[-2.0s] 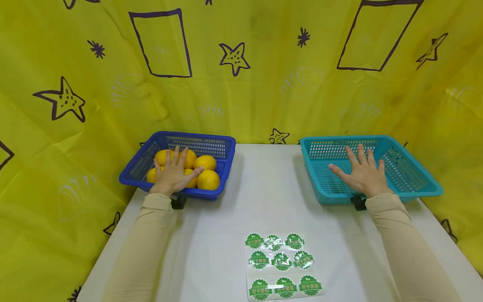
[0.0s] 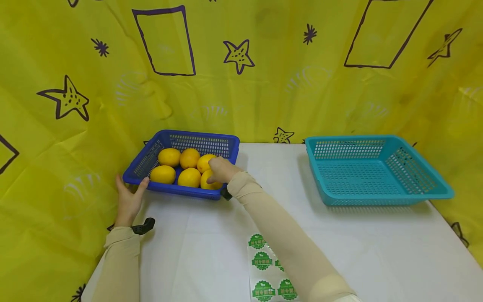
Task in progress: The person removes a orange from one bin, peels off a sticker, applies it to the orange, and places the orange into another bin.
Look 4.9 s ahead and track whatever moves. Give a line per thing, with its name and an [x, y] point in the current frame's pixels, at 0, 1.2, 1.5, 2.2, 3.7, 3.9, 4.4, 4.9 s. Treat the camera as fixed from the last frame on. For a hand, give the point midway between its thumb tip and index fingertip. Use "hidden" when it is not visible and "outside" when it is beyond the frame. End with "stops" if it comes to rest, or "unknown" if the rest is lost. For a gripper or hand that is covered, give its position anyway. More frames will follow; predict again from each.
yellow-orange citrus fruit: [211, 180] [209, 181] [209, 181] [206, 178] [265, 187] [270, 189] [276, 193] [277, 192]

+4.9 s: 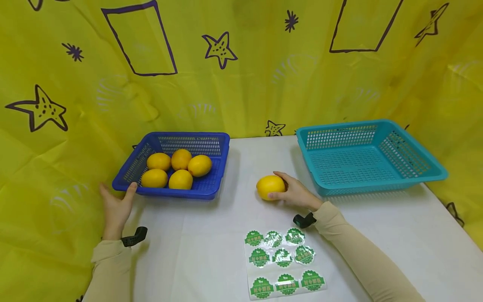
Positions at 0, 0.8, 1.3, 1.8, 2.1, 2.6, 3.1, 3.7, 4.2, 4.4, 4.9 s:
left hand: [118, 182] [173, 188] [237, 218] [249, 238] stops
right hand: [274, 183] [280, 181] [268, 215] [262, 232] [261, 235] [261, 236] [260, 235] [259, 236] stops

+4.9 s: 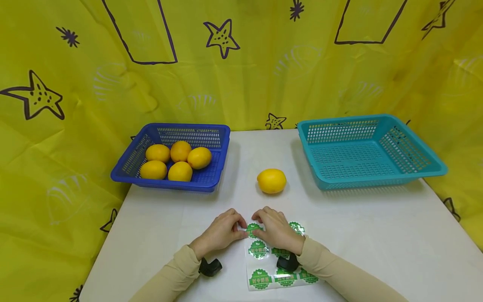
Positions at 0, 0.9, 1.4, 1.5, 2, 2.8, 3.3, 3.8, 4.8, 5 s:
round green sticker: [254, 230] [255, 226] [255, 222] [254, 219] [261, 203] [274, 179] stops
left hand: [250, 233] [253, 227] [251, 222] [250, 219] [257, 200] [270, 178] [269, 178] [269, 177] [271, 171] [270, 171]
right hand: [256, 228] [258, 223] [259, 220] [260, 218] [269, 198] [286, 180] [285, 182] [284, 180] [278, 172] [278, 171]

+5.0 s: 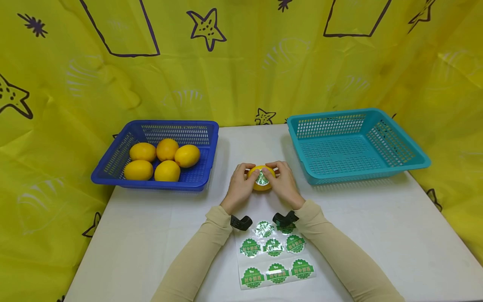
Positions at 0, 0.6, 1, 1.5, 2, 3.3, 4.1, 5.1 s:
right hand: [268, 168] [269, 171] [269, 175] [270, 179] [268, 177] [270, 172] [268, 170] [269, 175]

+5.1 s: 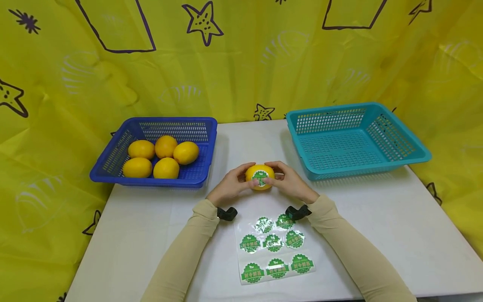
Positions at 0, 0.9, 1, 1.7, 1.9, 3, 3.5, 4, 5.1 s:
yellow-orange citrus fruit: [260, 177] [260, 172] [261, 169] [296, 139] [312, 130] [321, 139] [319, 139] [316, 140] [308, 137]
round green sticker: [260, 179] [261, 172] [262, 169] [298, 137] [313, 126] [328, 133] hidden hidden [308, 130]
left hand: [260, 173] [258, 165] [259, 163] [293, 132] [309, 123] [331, 135] unknown
right hand: [268, 172] [284, 165] [297, 162] [438, 145] [435, 148] [424, 152] [424, 152] [425, 152] [336, 141]

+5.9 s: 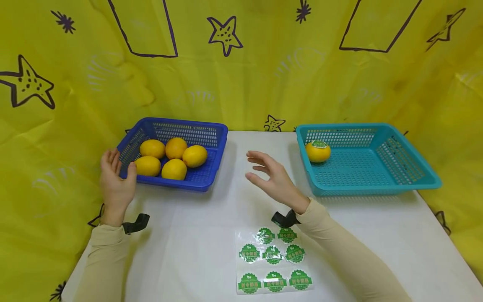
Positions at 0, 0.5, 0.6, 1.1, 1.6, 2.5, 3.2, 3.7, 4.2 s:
yellow-orange citrus fruit: [195, 156] [195, 156] [195, 156] [193, 156] [193, 157] [187, 154] [213, 158] [251, 174] [263, 188]
left hand: [125, 155] [106, 159] [105, 160] [109, 162] [112, 162] stops
right hand: [251, 163] [198, 150] [194, 149] [192, 153] [194, 154] [189, 154] [216, 154] [254, 170] [265, 185]

